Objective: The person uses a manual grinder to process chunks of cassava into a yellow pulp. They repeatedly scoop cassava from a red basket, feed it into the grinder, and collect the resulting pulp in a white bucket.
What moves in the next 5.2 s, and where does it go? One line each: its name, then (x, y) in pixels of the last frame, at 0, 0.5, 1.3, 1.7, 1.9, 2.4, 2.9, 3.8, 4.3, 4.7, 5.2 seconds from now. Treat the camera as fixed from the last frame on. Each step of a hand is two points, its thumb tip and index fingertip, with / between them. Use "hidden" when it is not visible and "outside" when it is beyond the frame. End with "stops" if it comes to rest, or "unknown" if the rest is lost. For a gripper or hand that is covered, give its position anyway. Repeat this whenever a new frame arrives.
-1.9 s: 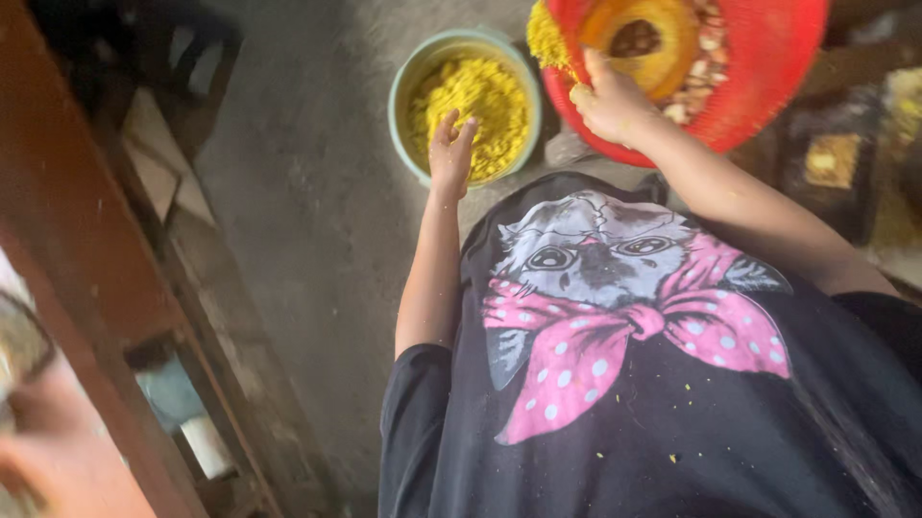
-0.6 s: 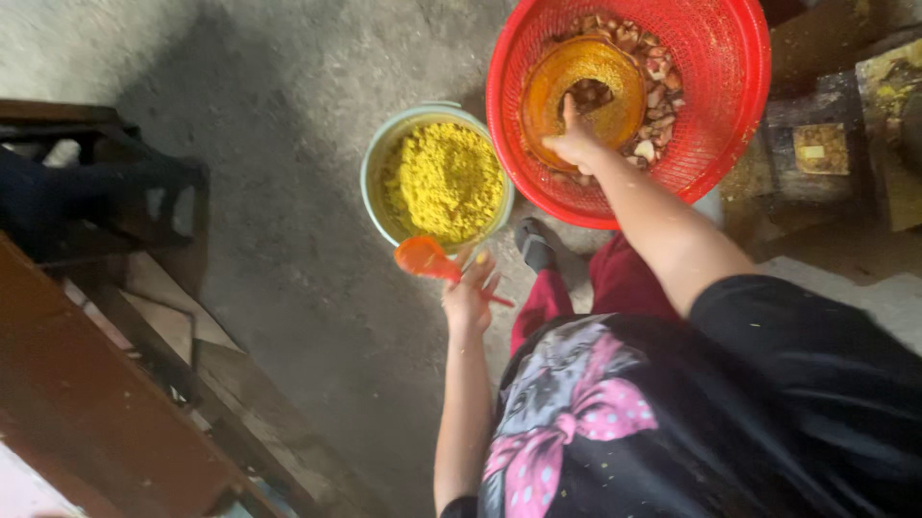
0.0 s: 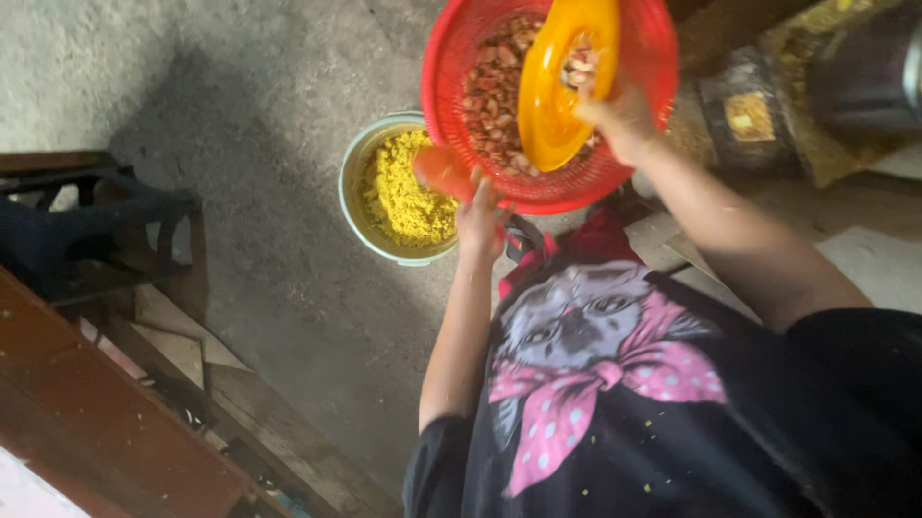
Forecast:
orange-red plastic spoon: (449, 176) (563, 173) (588, 137) (573, 142) (557, 144) (555, 117) (661, 118) (609, 71) stops
yellow-orange plastic funnel bowl: (571, 75) outside (892, 118) outside outside stops
handful of cassava chunks: hidden hidden hidden hidden hidden hidden hidden (545, 198) (567, 182) (565, 170) (538, 160)
left hand: (485, 180)/(480, 165) (542, 154)/(539, 137) (546, 135)/(539, 119) (535, 144)/(533, 141) (519, 157)/(515, 150) (503, 159)/(493, 162) (569, 121)/(544, 101) (540, 139)/(525, 143) (554, 148)/(563, 145) (546, 135)/(560, 133) (519, 113)/(539, 114)
right hand: (579, 98)/(582, 57) outside outside outside (906, 173)/(883, 189) (744, 159)/(738, 156) (640, 181)/(625, 183) (574, 147)/(578, 154) (583, 150)/(571, 154) (571, 129)/(566, 133) (551, 119)/(548, 124)

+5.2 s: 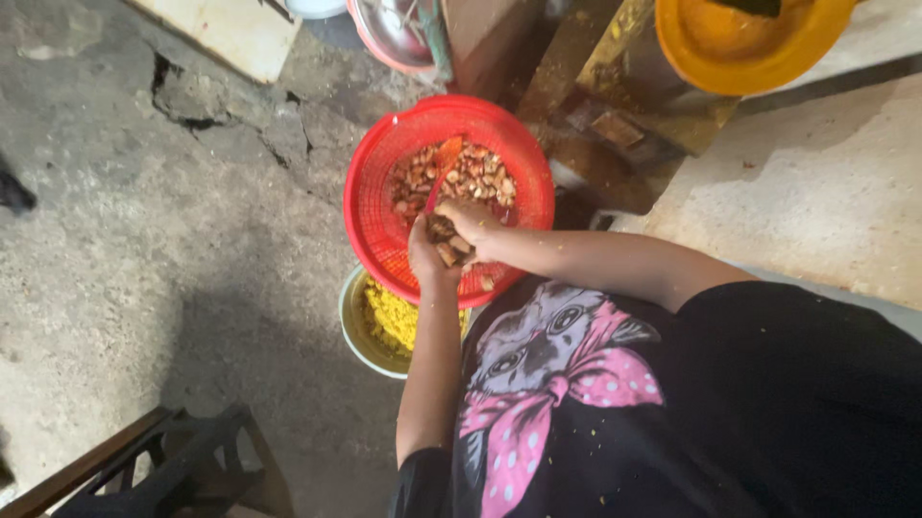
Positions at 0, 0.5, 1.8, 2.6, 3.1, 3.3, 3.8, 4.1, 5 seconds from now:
handful of cassava chunks: (449, 242) (548, 88) outside (721, 2) outside outside outside outside outside
left hand: (417, 215)/(434, 207) (521, 53)/(530, 47) outside (698, 8)/outside (680, 22)/outside (659, 24)/outside (683, 30)/outside (679, 16)/outside (658, 20)/outside
right hand: (438, 209)/(439, 213) (551, 40)/(546, 49) outside (721, 20)/outside (699, 46)/outside (686, 24)/outside (698, 26)/outside (698, 31)/outside (693, 21)/outside

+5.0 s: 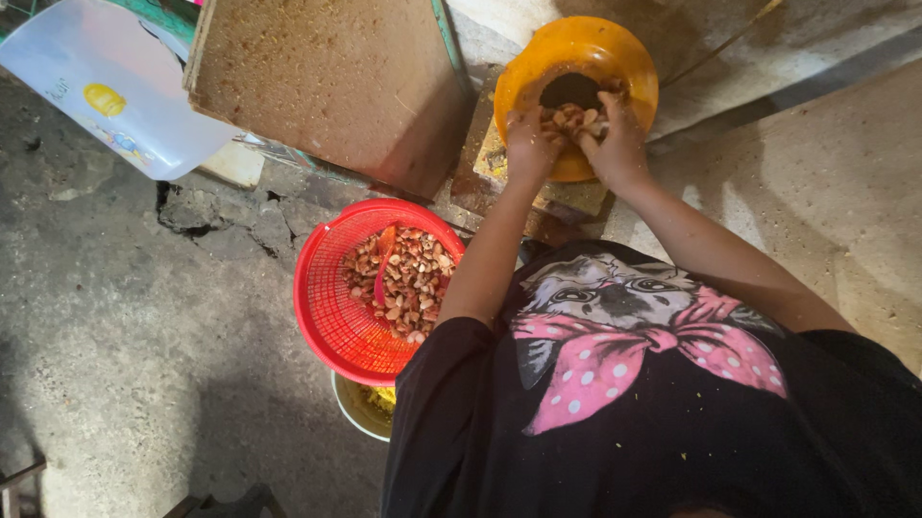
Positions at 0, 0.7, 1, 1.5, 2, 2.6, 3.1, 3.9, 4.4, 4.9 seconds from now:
handful of cassava chunks: hidden hidden hidden hidden hidden hidden hidden (425, 278) (400, 287) (364, 300)
left hand: (559, 140)/(545, 105) (564, 142)/(549, 97) (576, 137)/(541, 90) (540, 107)/(531, 87) (376, 292)/(366, 294) (433, 303)/(399, 291) (417, 328)/(422, 323) (400, 284)/(388, 262) (368, 280)/(373, 272) (334, 309)/(335, 292)
right hand: (584, 139)/(605, 91) (584, 134)/(594, 90) (589, 139)/(600, 87) (598, 141)/(596, 122) (601, 116)/(594, 98) (467, 266)/(473, 244) (445, 246)/(449, 238) (419, 247)/(439, 257) (411, 262)/(404, 278) (381, 283)/(380, 286)

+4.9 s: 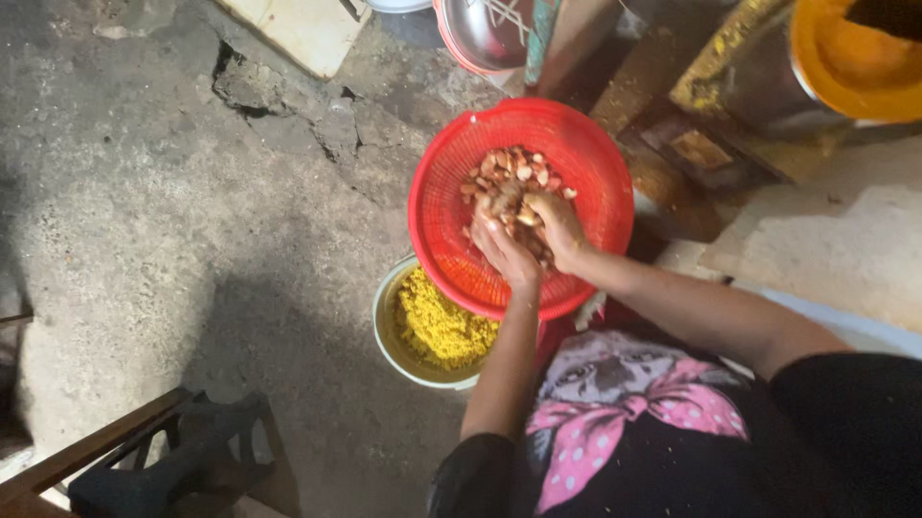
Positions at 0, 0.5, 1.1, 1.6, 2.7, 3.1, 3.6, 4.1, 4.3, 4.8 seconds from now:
handful of cassava chunks: (516, 216) (472, 178) (491, 154) outside outside outside (881, 31) (863, 32) (850, 26) (838, 30)
left hand: (495, 222)/(485, 199) (447, 194)/(431, 169) (482, 173)/(455, 142) (866, 8)/outside outside (912, 53)/outside (821, 120)/outside (818, 97)/outside (819, 79)/outside (798, 52)/outside
right hand: (533, 197)/(525, 200) (491, 158)/(480, 153) (520, 139)/(499, 129) outside outside outside (881, 31)/outside (824, 81)/outside (820, 73)/(894, 1) (822, 72)/(878, 5)

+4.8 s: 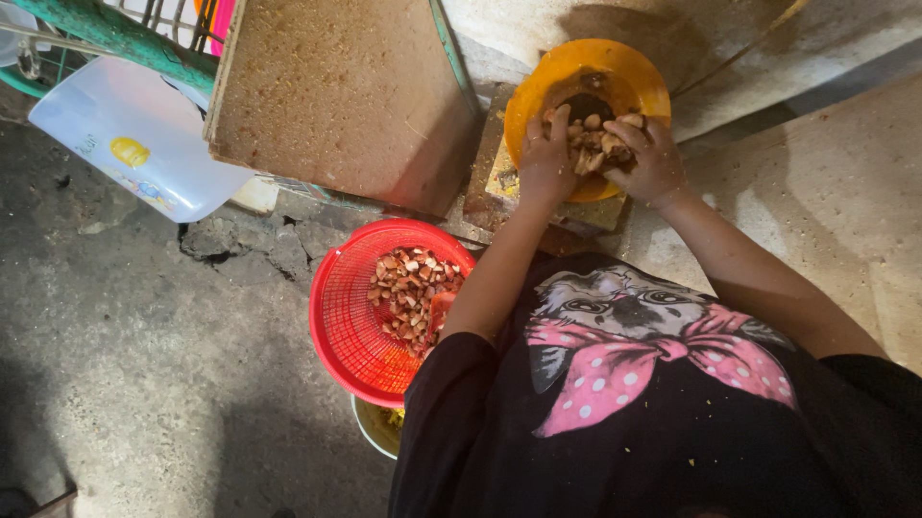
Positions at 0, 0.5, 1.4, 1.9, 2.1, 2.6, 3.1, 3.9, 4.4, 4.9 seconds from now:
handful of cassava chunks: (595, 144) (590, 141) (589, 144) (588, 130) (589, 132) (591, 127) (593, 126) (592, 133) (600, 135) (593, 130)
left hand: (579, 163)/(560, 103) (574, 164)/(546, 99) (593, 176)/(561, 97) (575, 154)/(549, 98) (574, 146)/(545, 91) (585, 151)/(555, 82) (574, 114)/(553, 85) (580, 115)/(547, 83) (586, 155)/(564, 100) (580, 155)/(562, 96)
right hand: (606, 170)/(608, 125) (608, 168)/(608, 125) (600, 176)/(601, 128) (603, 160)/(610, 115) (603, 167)/(609, 114) (603, 155)/(618, 106) (601, 161)/(614, 109) (606, 163)/(612, 117) (611, 164)/(607, 121) (601, 166)/(604, 120)

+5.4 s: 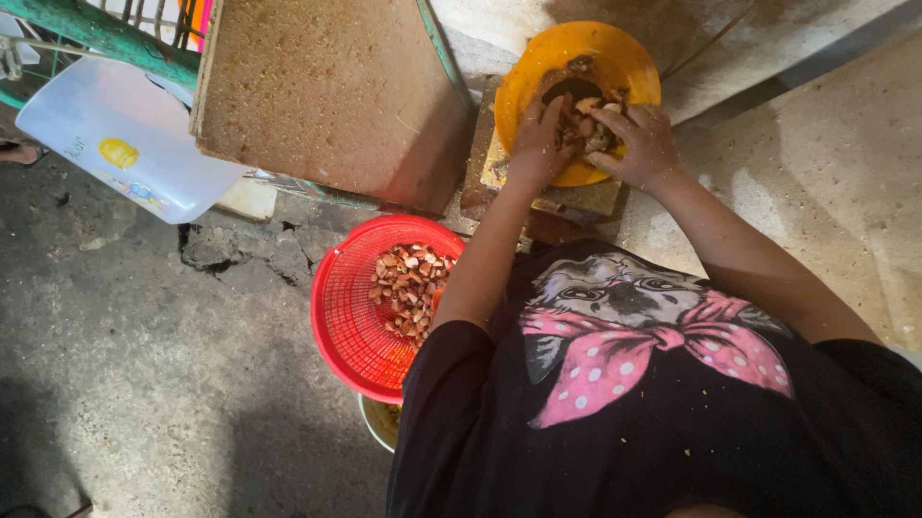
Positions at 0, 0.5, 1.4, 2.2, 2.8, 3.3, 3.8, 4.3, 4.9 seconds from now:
handful of cassava chunks: (588, 124) (588, 127) (581, 134) (576, 135) (575, 123) (575, 131) stops
left hand: (573, 148)/(562, 93) (574, 150)/(571, 100) (560, 160)/(551, 111) (572, 153)/(547, 115) (564, 133)/(537, 104) (565, 146)/(547, 100) (568, 165)/(534, 110) (565, 162)/(541, 110) (561, 143)/(534, 104)
right hand: (593, 160)/(595, 112) (593, 161)/(593, 114) (584, 159)/(587, 118) (583, 161)/(595, 119) (591, 154)/(592, 114) (578, 142)/(597, 97) (580, 169)/(590, 112) (587, 146)/(597, 103) (580, 150)/(598, 104)

